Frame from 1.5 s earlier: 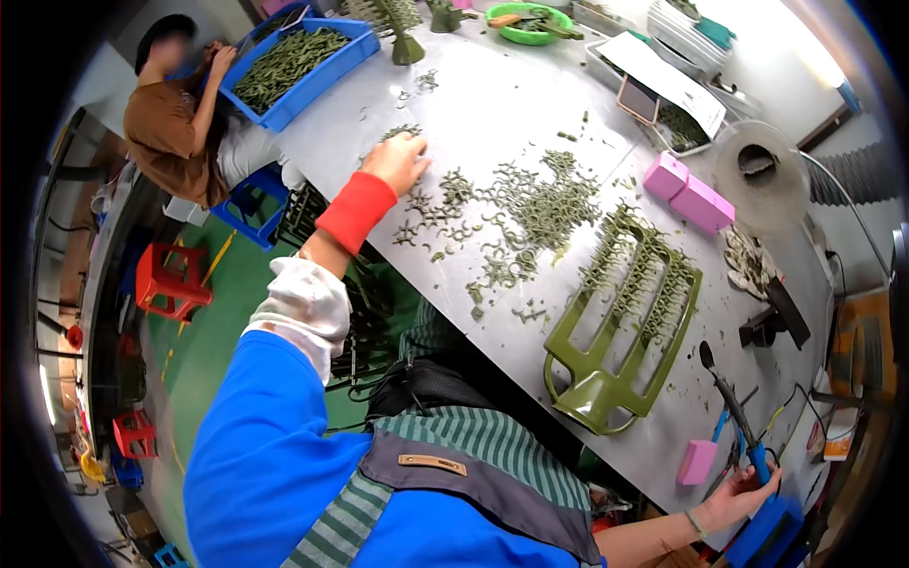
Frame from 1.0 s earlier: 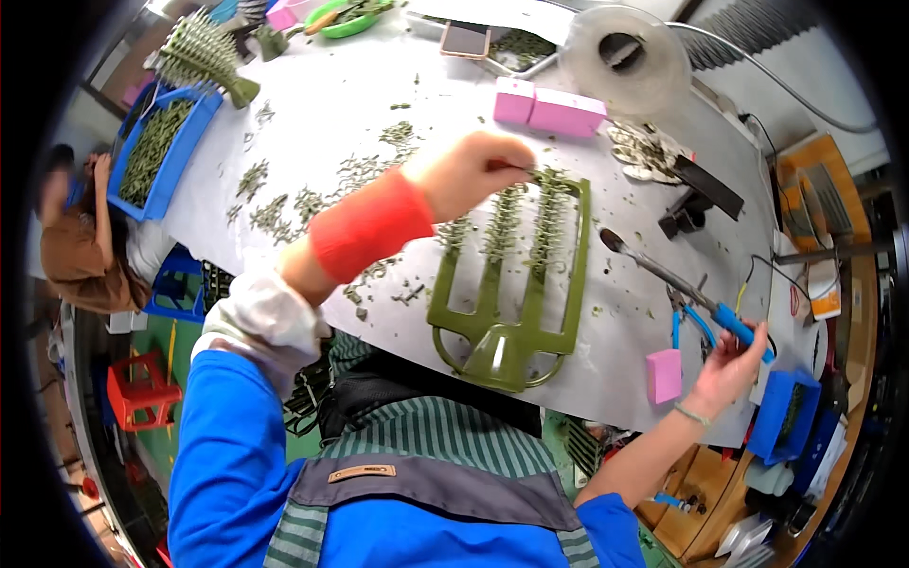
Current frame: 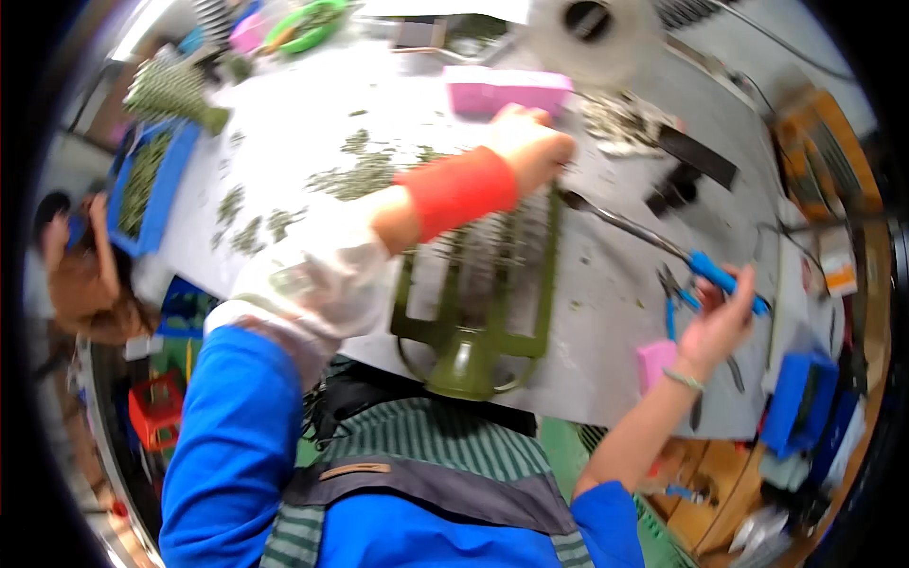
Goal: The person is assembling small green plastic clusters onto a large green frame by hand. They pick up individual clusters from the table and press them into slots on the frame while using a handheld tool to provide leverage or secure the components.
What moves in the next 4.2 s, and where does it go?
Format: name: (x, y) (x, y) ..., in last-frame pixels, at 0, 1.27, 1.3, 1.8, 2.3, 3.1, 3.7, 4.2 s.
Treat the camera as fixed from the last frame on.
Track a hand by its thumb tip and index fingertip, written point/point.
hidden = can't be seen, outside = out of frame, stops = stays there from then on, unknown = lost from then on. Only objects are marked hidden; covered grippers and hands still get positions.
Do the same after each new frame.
blue-handled soldering iron: (668, 250) (689, 274) (689, 275) (682, 272) (667, 247) (679, 277) (681, 279) (683, 287)
small green plastic cluster: hidden (289, 192) (290, 192) (483, 160) (577, 176) (572, 184) stops
small green plastic cluster: hidden hidden hidden hidden hidden hidden (254, 185) (274, 188)
left hand: (557, 172)/(558, 159) (283, 196)/(275, 185) (284, 198)/(276, 186) (476, 165)/(483, 151) (568, 181)/(574, 173) (267, 152)/(264, 148) (242, 208)/(245, 194) (265, 188)/(267, 183)
right hand: (752, 275)/(730, 273) (775, 312)/(757, 306) (776, 312)/(757, 306) (768, 303)/(746, 301) (749, 270)/(725, 271) (766, 308)/(747, 303) (772, 311)/(751, 307) (771, 320)/(753, 316)

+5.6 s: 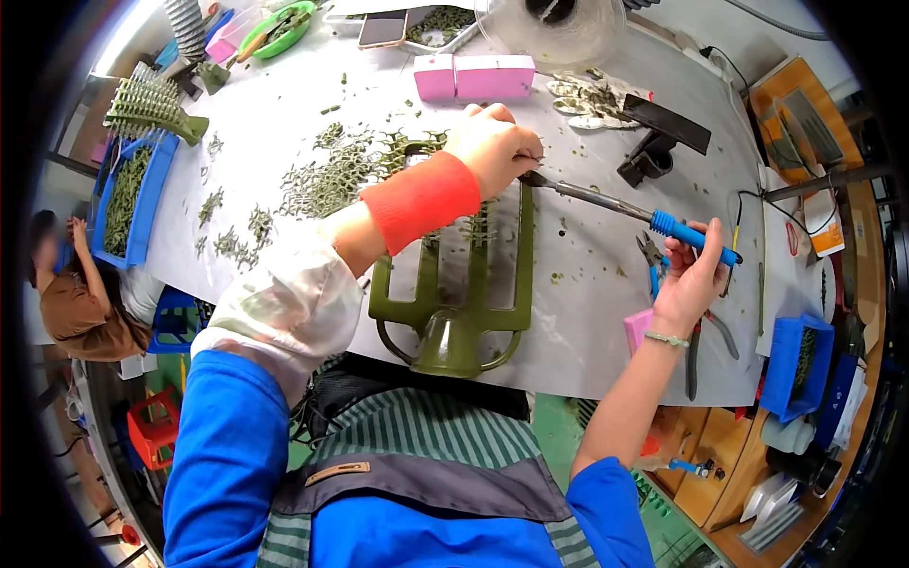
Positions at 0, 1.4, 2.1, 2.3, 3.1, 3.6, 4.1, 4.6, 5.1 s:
blue-handled soldering iron: (633, 212) (663, 251) (665, 254) (665, 254) (649, 250) (640, 229) (657, 251) stops
small green plastic cluster: hidden (232, 234) (241, 184) stops
small green plastic cluster: hidden hidden hidden (243, 229) (469, 156) (538, 172) (545, 162) (539, 167) hidden
left hand: (532, 167)/(536, 158) (238, 241)/(234, 228) (240, 229)/(225, 228) (239, 240)/(232, 233) (436, 173)/(448, 156) (530, 175)/(534, 165) (529, 172)/(523, 154) (236, 195)/(222, 202) (243, 214)/(234, 208)
right hand: (720, 223)/(696, 228) (756, 279)/(740, 270) (760, 282)/(741, 277) (760, 282)/(741, 278) (747, 268)/(723, 271) (726, 243)/(702, 245) (752, 272)/(731, 268) (753, 275)/(732, 274) (757, 277)/(737, 276)

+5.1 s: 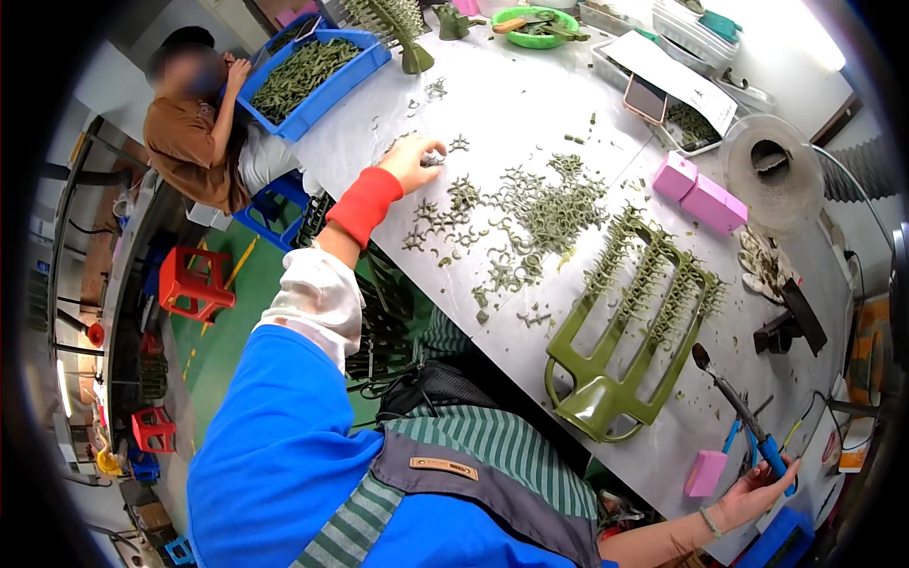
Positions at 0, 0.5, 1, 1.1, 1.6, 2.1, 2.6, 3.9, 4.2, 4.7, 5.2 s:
blue-handled soldering iron: (748, 416) (749, 420) (746, 424) (747, 426) (748, 396) (746, 411) (742, 421) (744, 430) stops
small green plastic cluster: (433, 158) (434, 163) (471, 144) (561, 165) (703, 311) (704, 313) (705, 305) hidden hidden hidden hidden
left hand: (441, 170)/(434, 158) (435, 174)/(429, 161) (473, 143)/(480, 135) (556, 169)/(568, 158) (705, 317)/(713, 311) (698, 320)/(708, 311) (399, 128)/(396, 120) (433, 152)/(439, 161) (432, 159)/(435, 160) (428, 150)/(432, 163) (426, 146)/(432, 157)
right hand: (800, 465)/(787, 458) (799, 468)/(786, 462) (798, 474)/(784, 469) (798, 475)/(783, 470) (797, 439)/(782, 435) (798, 457)/(782, 450) (794, 472)/(782, 465) (793, 480)/(780, 472) stops

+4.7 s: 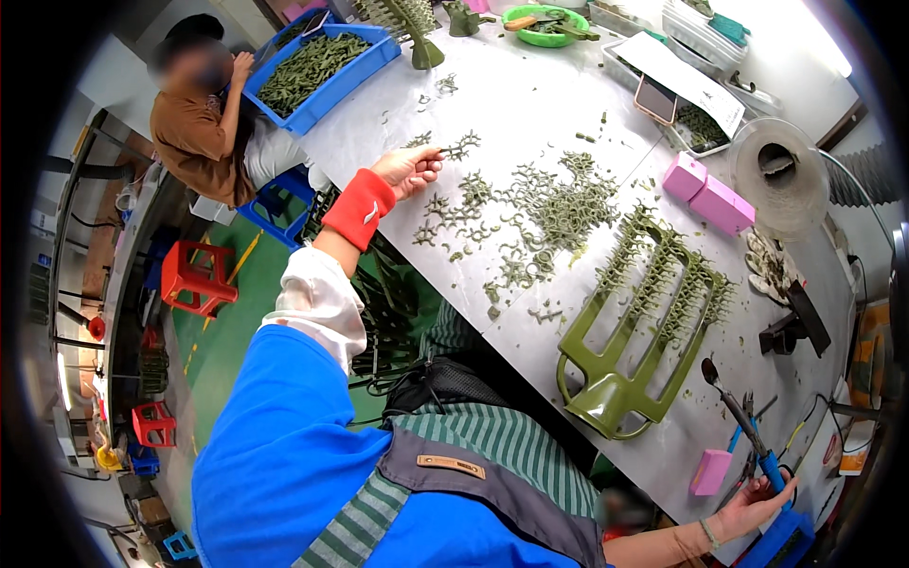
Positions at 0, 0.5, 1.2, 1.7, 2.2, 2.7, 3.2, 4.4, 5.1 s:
blue-handled soldering iron: (748, 429) (749, 429) (749, 428) (749, 430) (750, 430) (750, 433) (749, 433) (750, 433) (831, 372)
small green plastic cluster: (454, 151) (454, 145) (440, 131) (449, 148) (452, 140) (448, 128) (457, 144) stops
right hand: (797, 482)/(786, 472) (796, 482)/(787, 472) (796, 481)/(787, 471) (796, 483)/(787, 473) (795, 485)/(788, 476) (794, 488)/(787, 478) (795, 489)/(787, 480) (797, 486)/(787, 478) (851, 428)/(844, 423)

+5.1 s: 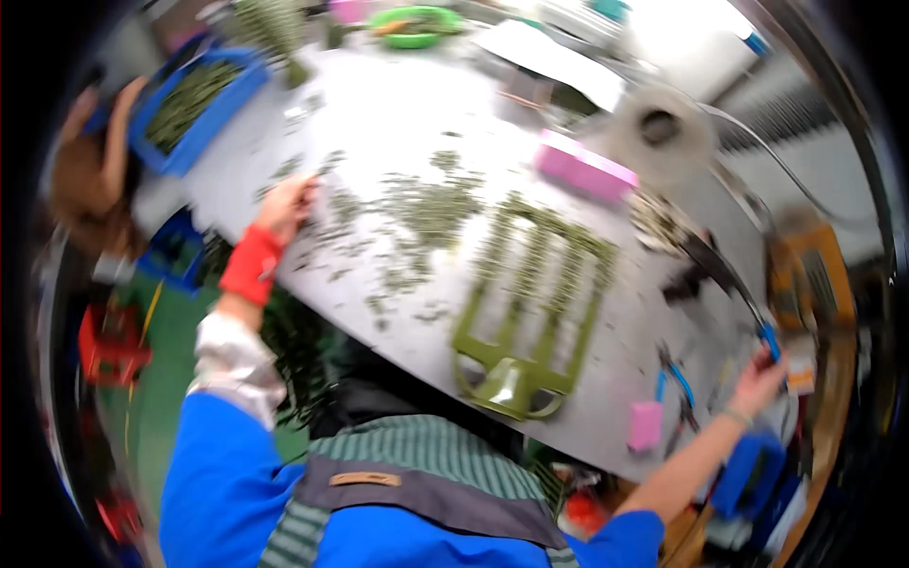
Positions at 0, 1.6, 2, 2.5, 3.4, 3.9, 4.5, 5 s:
blue-handled soldering iron: (748, 305) (706, 271) stops
small green plastic cluster: (336, 156) (336, 156) (336, 156) (350, 130) (358, 130) (365, 136) (365, 140) (363, 144)
small green plastic cluster: (325, 169) (325, 170) (319, 156) (337, 129) (342, 132) (348, 136) (351, 139) (352, 143)
left hand: (307, 176)/(312, 186) (305, 177)/(312, 188) (307, 163)/(315, 176) (322, 136)/(331, 146) (329, 141)/(337, 152) (335, 144)/(343, 158) stops
right hand: (785, 350)/(777, 348) (753, 275)/(734, 274) (364, 175)/(375, 150) (355, 140)/(362, 142) (366, 143)/(377, 147) (374, 150)/(387, 152) stops

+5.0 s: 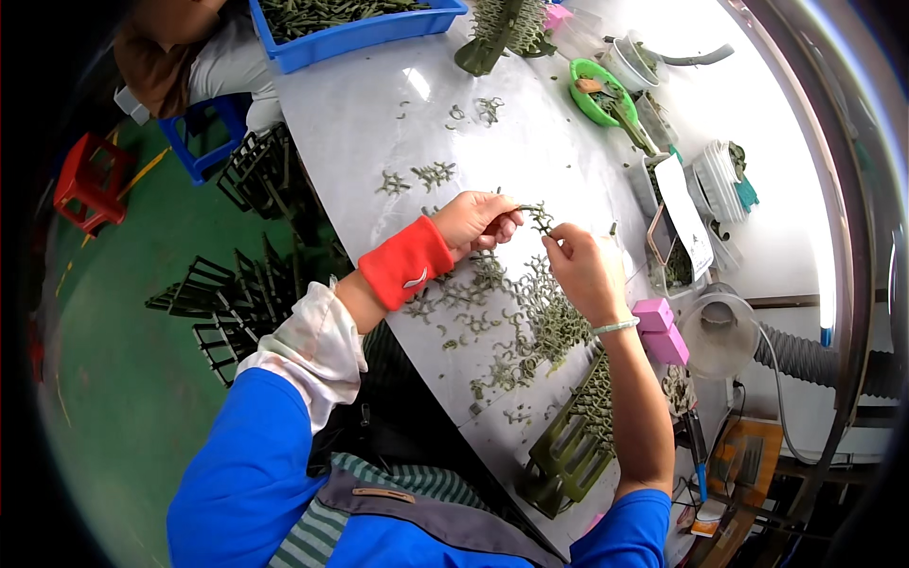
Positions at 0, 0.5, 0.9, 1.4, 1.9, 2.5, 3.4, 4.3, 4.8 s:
small green plastic cluster: (543, 222) (541, 224) (542, 229) (536, 233) (536, 231) (547, 221) (530, 206) (563, 213) (563, 213)
small green plastic cluster: (531, 210) (531, 213) (530, 216) (528, 225) (528, 222) (510, 199) (499, 202) (502, 198) (535, 216)
left hand: (515, 198)/(517, 222) (518, 203)/(518, 223) (521, 208)/(524, 221) (521, 215)/(524, 215) (519, 214)/(524, 212) (511, 201)/(517, 198) (504, 190)/(509, 179) (486, 187)/(493, 175) (523, 207)/(533, 194)
right hand: (550, 242)/(554, 243) (551, 247)/(556, 250) (553, 248)/(555, 251) (544, 254)/(544, 263) (545, 253)/(547, 258) (556, 239)/(551, 246) (541, 196)/(532, 193) (700, 398)/(680, 386) (708, 478)/(696, 477)

